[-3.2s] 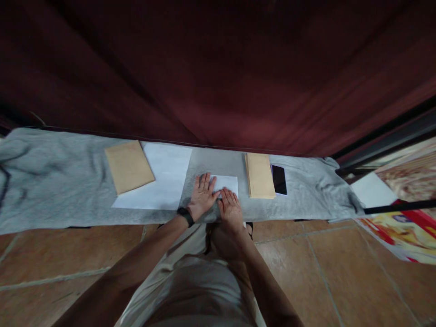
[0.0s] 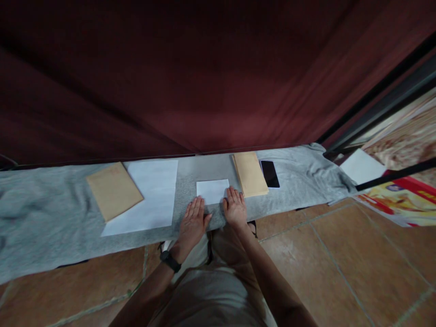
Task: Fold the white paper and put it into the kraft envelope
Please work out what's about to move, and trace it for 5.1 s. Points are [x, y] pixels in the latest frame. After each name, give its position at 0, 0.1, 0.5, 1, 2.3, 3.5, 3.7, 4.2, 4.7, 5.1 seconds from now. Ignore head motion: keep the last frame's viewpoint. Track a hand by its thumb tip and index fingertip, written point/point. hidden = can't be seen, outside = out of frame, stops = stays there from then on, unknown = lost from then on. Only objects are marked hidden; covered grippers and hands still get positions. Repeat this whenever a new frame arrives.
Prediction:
left hand: [210, 215]/[205, 199] [209, 212]/[204, 196] [219, 198]/[219, 187] [216, 199]/[218, 187] [207, 197]/[203, 185] [200, 202]/[200, 189] [195, 207]/[200, 191] [205, 208]/[208, 198] [189, 215]/[190, 205] [111, 210]/[96, 212]
right hand: [225, 200]/[227, 189] [225, 200]/[227, 189] [225, 200]/[227, 190] [217, 195]/[217, 186] [221, 195]/[226, 184] [221, 199]/[223, 188] [224, 199]/[224, 188] stops

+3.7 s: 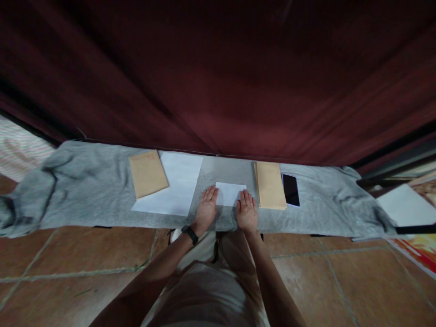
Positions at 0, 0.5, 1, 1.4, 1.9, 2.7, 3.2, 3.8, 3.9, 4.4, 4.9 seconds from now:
kraft envelope: [149, 174] [149, 174] [149, 174] [149, 174] [147, 173] [127, 172] [183, 183] [194, 200] [195, 201] [200, 199] [193, 198]
left hand: [211, 204]/[218, 190] [221, 207]/[225, 199] [205, 210]/[207, 201] [142, 189]/[131, 187] [145, 190]/[133, 191] [133, 185]/[120, 194] [203, 206]/[196, 208] [217, 218]/[214, 215] [219, 217]/[216, 215] [217, 213]/[218, 217] [221, 217]/[225, 206]
right hand: [239, 203]/[241, 193] [241, 204]/[242, 193] [241, 205]/[241, 194] [240, 205]/[241, 194] [240, 205]/[241, 195] [241, 205]/[241, 194] [241, 205]/[241, 195] [240, 204]/[238, 194] [237, 205]/[235, 195] [231, 202]/[230, 193] [224, 203]/[223, 193]

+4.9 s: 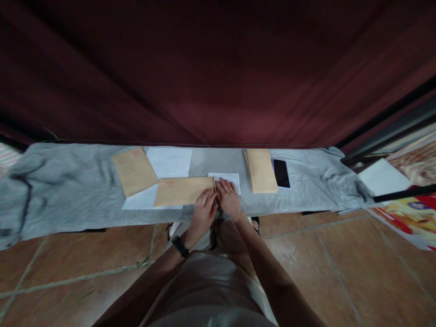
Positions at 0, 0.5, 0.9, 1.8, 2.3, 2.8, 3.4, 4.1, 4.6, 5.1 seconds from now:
kraft envelope: [185, 191] [185, 191] [185, 192] [185, 191] [190, 190] [195, 199] [199, 200] [203, 201] [203, 202] [208, 206]
left hand: [215, 206]/[219, 195] [212, 204]/[206, 188] [214, 207]/[209, 188] [209, 203]/[200, 183] [209, 208]/[203, 183] [210, 218]/[214, 187] [210, 218]/[218, 193] [208, 214]/[218, 193] [211, 214]/[220, 192] [211, 218]/[226, 200]
right hand: [218, 192]/[215, 183] [228, 191]/[231, 181] [232, 193]/[236, 183] [217, 192]/[212, 189] [222, 198]/[221, 198] [227, 205]/[225, 205] [222, 206]/[219, 208] [228, 208]/[224, 206] [234, 207]/[230, 205] [227, 219]/[221, 206]

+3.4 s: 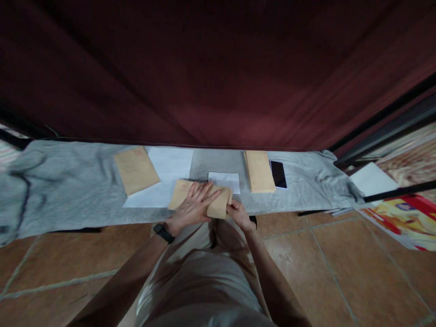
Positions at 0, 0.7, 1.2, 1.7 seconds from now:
kraft envelope: [200, 198] [204, 199] [204, 200] [210, 203]
left hand: [210, 216]/[219, 192] [208, 213]/[219, 191] [211, 213]/[221, 191] [212, 216]/[227, 198]
right hand: [222, 204]/[220, 206] [228, 206]/[224, 205] [234, 205]/[231, 204] [228, 216]/[222, 204]

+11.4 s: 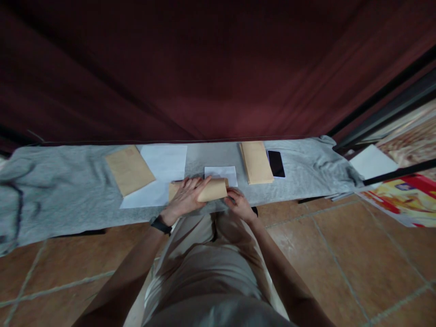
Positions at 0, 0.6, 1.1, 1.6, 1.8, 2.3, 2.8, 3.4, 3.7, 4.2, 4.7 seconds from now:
folded white paper: [221, 175] [221, 175] [221, 175] [221, 175] [221, 173] [236, 174] [234, 182] [231, 185] [225, 184] [226, 181] [227, 181]
kraft envelope: [198, 191] [199, 190] [194, 188] [190, 191] [189, 192] [190, 191] [190, 191] [191, 191] [193, 189] [197, 189] [198, 189]
left hand: [204, 202]/[210, 177] [204, 202]/[209, 177] [202, 199]/[204, 174] [198, 202]/[199, 178] [198, 202]/[199, 178] [197, 202]/[198, 178] [198, 202]/[199, 178] [198, 203]/[203, 179] [200, 202]/[205, 178] [203, 201]/[209, 177] [205, 200]/[210, 176]
right hand: [225, 199]/[221, 197] [230, 189]/[224, 188] [233, 182]/[233, 176] [229, 181]/[236, 177] [231, 181]/[233, 179] [248, 182]/[247, 178] [245, 186]/[244, 187] [242, 189]/[241, 189] [233, 190]/[231, 192] [225, 191]/[223, 190] [227, 188]/[227, 188]

